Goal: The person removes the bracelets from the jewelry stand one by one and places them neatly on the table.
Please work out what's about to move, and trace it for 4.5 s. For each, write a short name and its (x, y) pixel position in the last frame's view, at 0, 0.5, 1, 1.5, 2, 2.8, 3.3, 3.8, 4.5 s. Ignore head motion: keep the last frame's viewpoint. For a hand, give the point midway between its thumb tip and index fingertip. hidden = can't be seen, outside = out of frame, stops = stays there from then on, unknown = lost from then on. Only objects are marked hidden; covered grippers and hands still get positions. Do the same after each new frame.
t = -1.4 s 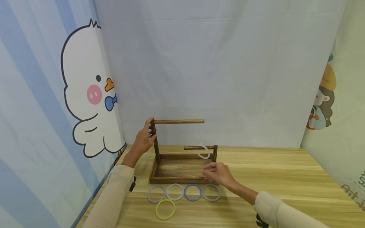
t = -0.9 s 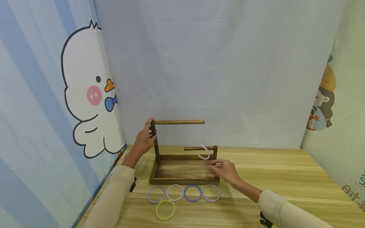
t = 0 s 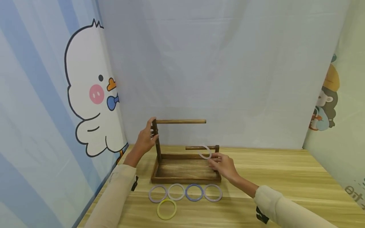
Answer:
pale pink bracelet: (205, 152) (204, 152) (197, 152) (191, 151) (186, 154) (184, 168) (185, 181) (182, 196) (185, 206)
right hand: (205, 155) (202, 154) (198, 154) (191, 153) (188, 155) (188, 166) (189, 177) (186, 190) (188, 195)

